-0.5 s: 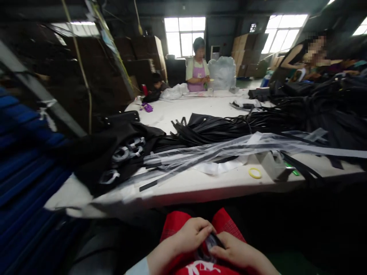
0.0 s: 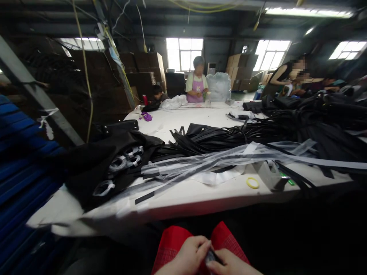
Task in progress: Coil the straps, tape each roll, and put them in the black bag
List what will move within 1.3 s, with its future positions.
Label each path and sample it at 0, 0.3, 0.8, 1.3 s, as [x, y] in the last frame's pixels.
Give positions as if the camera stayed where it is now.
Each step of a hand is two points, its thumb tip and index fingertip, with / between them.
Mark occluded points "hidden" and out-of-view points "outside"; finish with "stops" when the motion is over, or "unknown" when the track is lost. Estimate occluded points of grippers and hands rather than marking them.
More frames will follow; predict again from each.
coiled black strap in clear sleeve: [211, 258] [194, 232] [177, 198] [177, 198]
left hand: [211, 242]/[212, 253] [194, 210]/[196, 217] [177, 184]/[179, 187] [176, 185]/[179, 187]
right hand: [209, 264]/[206, 270] [205, 251]/[207, 258] [208, 183]/[204, 175] [213, 173]/[209, 165]

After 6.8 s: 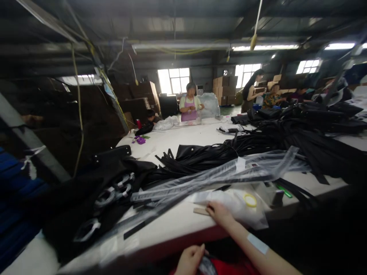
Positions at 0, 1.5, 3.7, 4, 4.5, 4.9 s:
coiled black strap in clear sleeve: [206, 267] [202, 274] hidden hidden outside outside

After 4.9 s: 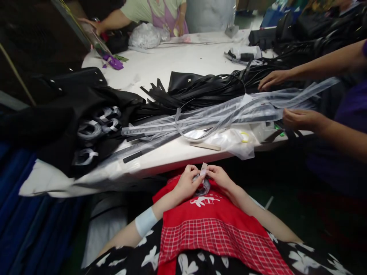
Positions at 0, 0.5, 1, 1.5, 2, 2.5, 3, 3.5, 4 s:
coiled black strap in clear sleeve: [202, 186] [203, 184] [207, 187] [209, 189] [203, 180] [221, 175] [224, 184] [227, 181] [211, 167]
small paper band: [203, 170] [206, 172] [210, 176] [212, 183] [206, 174] [209, 170] [210, 176] [212, 175] [210, 167]
piece of clear tape: hidden hidden hidden hidden hidden hidden hidden [280, 136] [236, 153]
left hand: [203, 175]/[202, 179] [208, 178]/[205, 176] [210, 181]/[207, 183] [212, 184]/[213, 186] [207, 171]/[210, 171] [211, 166]/[212, 164] [213, 171]/[212, 169] [215, 172]/[213, 170] [211, 165]/[209, 160]
right hand: [204, 171]/[205, 174] [206, 173]/[207, 177] [209, 175]/[212, 179] [212, 180]/[215, 180] [214, 181]/[205, 173] [222, 173]/[215, 165] [278, 120]/[276, 124] [280, 132]/[278, 136] [237, 155]/[237, 159]

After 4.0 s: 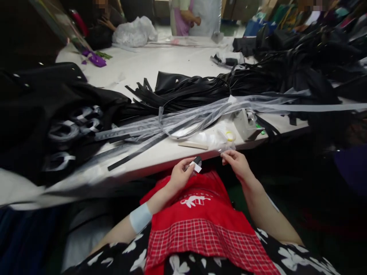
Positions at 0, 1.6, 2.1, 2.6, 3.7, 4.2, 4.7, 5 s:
coiled black strap in clear sleeve: [194, 166] [173, 163] [54, 118] [52, 117] [56, 117] stops
black strap in clear sleeve: [183, 137] [183, 137] [183, 137] [183, 137] [252, 178] [307, 227] [250, 195] [201, 188]
small paper band: [197, 167] [173, 162] hidden hidden hidden hidden hidden hidden
left hand: [197, 165]/[196, 161] [177, 164]/[177, 156] [80, 123]/[80, 118] [91, 115]/[85, 111] [195, 202]/[196, 200] [206, 204]/[200, 206] [213, 188]/[205, 195] [216, 182]/[211, 191]

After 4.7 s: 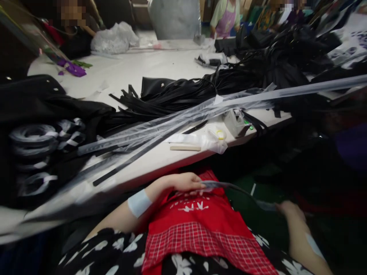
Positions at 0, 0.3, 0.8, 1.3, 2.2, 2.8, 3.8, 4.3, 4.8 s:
black strap in clear sleeve: [244, 192] [196, 191] [194, 177] [199, 175] [204, 175] [185, 160] [211, 168] [182, 143] [211, 175]
left hand: [208, 190]/[201, 198] [210, 183]/[207, 193] [178, 186]/[178, 186] [182, 184]/[184, 184] [199, 178]/[192, 184] [167, 125]/[174, 122] [208, 172]/[204, 167] [184, 148]/[192, 138] [198, 167]/[210, 164]
right hand: [264, 183]/[266, 185] [211, 177]/[205, 176] [215, 170]/[214, 174] [211, 171]/[213, 177] [211, 166]/[215, 172] [190, 188]/[187, 196] unknown

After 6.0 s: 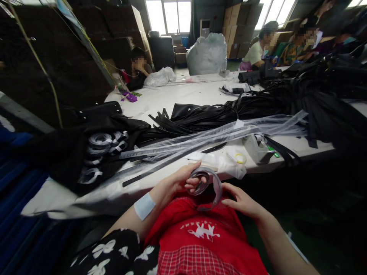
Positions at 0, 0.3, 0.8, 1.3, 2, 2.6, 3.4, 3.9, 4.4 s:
black strap in clear sleeve: [204, 183] [202, 180] [211, 176] [215, 199] [214, 200] [207, 217] [205, 215] stops
left hand: [200, 162]/[206, 184] [198, 160]/[206, 180] [211, 168]/[216, 169] [215, 194]/[204, 204] [210, 179]/[215, 179] [211, 202]/[212, 210] unknown
right hand: [220, 201]/[214, 191] [220, 188]/[217, 186] [208, 205]/[205, 213] unknown

